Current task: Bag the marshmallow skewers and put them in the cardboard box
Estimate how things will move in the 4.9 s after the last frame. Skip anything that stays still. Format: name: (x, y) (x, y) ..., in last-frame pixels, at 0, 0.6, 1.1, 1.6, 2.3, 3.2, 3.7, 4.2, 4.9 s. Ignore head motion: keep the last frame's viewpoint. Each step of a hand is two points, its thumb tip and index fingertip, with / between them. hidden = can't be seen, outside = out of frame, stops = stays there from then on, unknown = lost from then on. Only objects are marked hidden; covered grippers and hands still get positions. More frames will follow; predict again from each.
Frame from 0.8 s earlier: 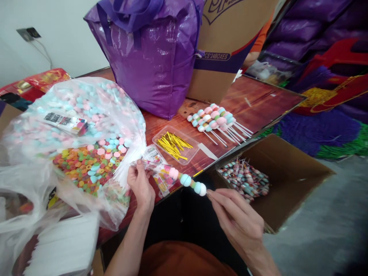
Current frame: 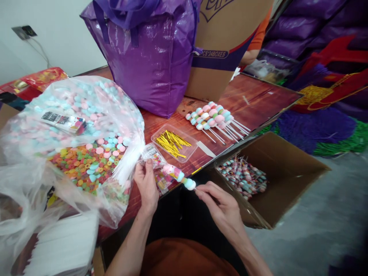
pink and blue marshmallow skewer: (179, 176) (173, 175) (163, 168) (155, 165) (144, 162) (148, 152) (167, 151) (168, 156) (168, 156)
clear printed candy bag: (159, 163) (161, 164) (162, 168) (155, 165) (144, 162) (148, 152) (167, 151) (168, 156) (168, 156)
gold twist tie: hidden hidden hidden hidden hidden (171, 145) (159, 166) (164, 173) (166, 174)
left hand: (148, 159)/(150, 162) (162, 161)/(161, 162) (165, 164)/(166, 164) (163, 171)/(167, 168) (149, 169)/(151, 172) (148, 162)/(147, 165) (164, 169)/(162, 170) (165, 172)/(163, 174) (167, 172)/(166, 176)
right hand: (199, 190)/(196, 196) (191, 189)/(188, 196) (184, 191)/(182, 202) (167, 184)/(166, 187) (170, 147)/(168, 152) (171, 147)/(168, 149) (165, 169)/(167, 173) (169, 174)/(171, 180) (171, 177)/(163, 177)

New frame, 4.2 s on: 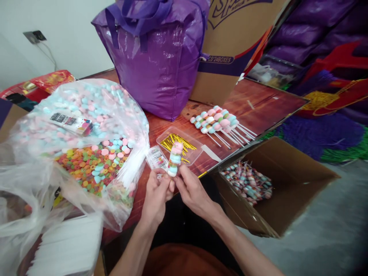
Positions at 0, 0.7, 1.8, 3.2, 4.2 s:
pink and blue marshmallow skewer: (175, 159) (174, 159) (249, 162) hidden hidden
clear printed candy bag: (175, 159) (174, 159) (249, 162) hidden hidden
gold twist tie: (170, 176) (172, 177) (237, 180) hidden hidden
clear printed candy bag: hidden hidden (162, 169) (172, 174) (159, 161)
left hand: (172, 176)/(169, 177) (174, 176)/(173, 180) (169, 173)/(168, 167) (170, 166)/(166, 169) (153, 157)/(153, 164)
right hand: (176, 178)/(178, 184) (178, 181)/(169, 181) (232, 184)/(228, 183) (184, 173)/(189, 192) (221, 162)/(216, 164)

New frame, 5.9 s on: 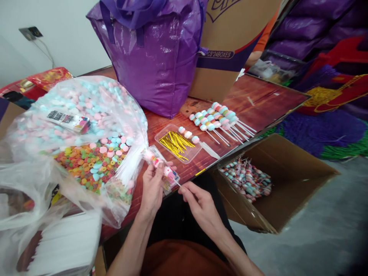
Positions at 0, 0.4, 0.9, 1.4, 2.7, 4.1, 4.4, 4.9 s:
pink marshmallow skewer: (160, 166) (157, 163) (148, 164) (137, 160) (150, 152) (172, 157) (174, 162) (169, 155)
clear printed candy bag: (160, 166) (159, 165) (150, 166) (137, 160) (150, 152) (172, 157) (174, 162) (169, 155)
left hand: (165, 163)/(166, 163) (165, 167)/(169, 164) (162, 171)/(166, 167) (148, 173)/(152, 167) (154, 162)/(150, 164) (169, 170)/(167, 173) (170, 177)/(172, 176) (169, 171)/(168, 172)
right hand: (180, 187)/(180, 197) (173, 185)/(173, 195) (166, 184)/(166, 189) (167, 164)/(168, 175) (182, 142)/(183, 143) (172, 172)/(173, 177) (172, 177)/(171, 179) (176, 176)/(166, 173)

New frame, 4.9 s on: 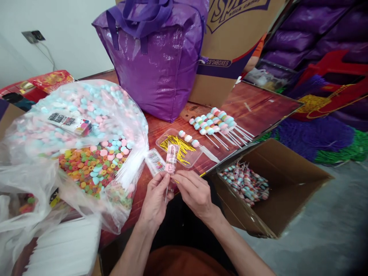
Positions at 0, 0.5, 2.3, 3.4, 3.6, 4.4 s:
gold twist tie: (170, 175) (176, 180) hidden hidden hidden hidden
clear printed candy bag: hidden hidden (163, 173) (180, 182) (177, 185) (165, 164)
left hand: (172, 174)/(170, 176) (166, 171)/(177, 169) (160, 169)/(161, 171) (178, 178)/(176, 176) (174, 180)/(172, 187) (169, 161)/(162, 167)
right hand: (178, 180)/(169, 177) (183, 177)/(180, 182) unknown

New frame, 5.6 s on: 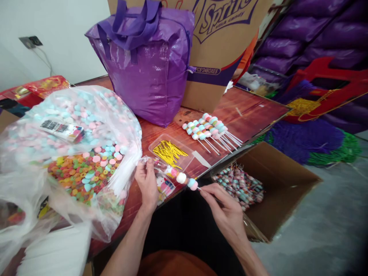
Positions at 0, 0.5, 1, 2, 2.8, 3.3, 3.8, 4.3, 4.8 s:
blue, white and pink marshmallow skewer: (182, 178) (172, 179) (163, 171) (150, 164) (144, 161) (156, 159) (163, 161) (165, 163) (170, 166)
clear printed candy bag: (158, 166) (161, 168) (164, 171) (151, 164) (146, 161) (158, 159) (164, 160) (166, 162) (171, 165)
gold twist tie: hidden hidden hidden hidden hidden (154, 178) (159, 177) (161, 180) (167, 183)
right hand: (203, 191)/(199, 195) (192, 191)/(189, 198) (178, 187)/(178, 200) (162, 182)/(161, 202) (175, 151)/(173, 150) (162, 180)/(160, 181) (166, 179)/(163, 181) (167, 180)/(166, 186) (170, 182)/(171, 188)

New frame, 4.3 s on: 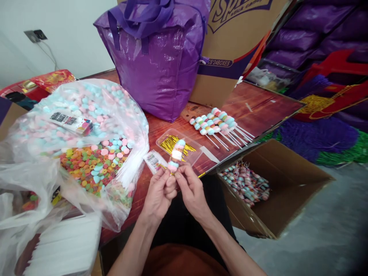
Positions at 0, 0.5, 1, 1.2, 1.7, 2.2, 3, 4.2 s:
blue, white and pink marshmallow skewer: (177, 156) (182, 158) (174, 153) (174, 154) (175, 153) (168, 175) (175, 146) (169, 156)
clear printed candy bag: (177, 156) (182, 158) (174, 153) (174, 154) (175, 153) (168, 175) (175, 146) (169, 156)
gold twist tie: (172, 173) (178, 176) (170, 169) (172, 170) (176, 170) (177, 178) (194, 130) (194, 130)
left hand: (172, 169)/(168, 176) (178, 175)/(178, 175) (174, 171)/(171, 171) (174, 171)/(170, 172) (177, 170)/(178, 167) unknown
right hand: (177, 173)/(176, 179) (180, 175)/(182, 181) (180, 176)/(167, 172) (180, 176)/(169, 174) (181, 174)/(177, 178) (182, 180)/(179, 187) (194, 167)/(190, 170) (183, 179)/(175, 172)

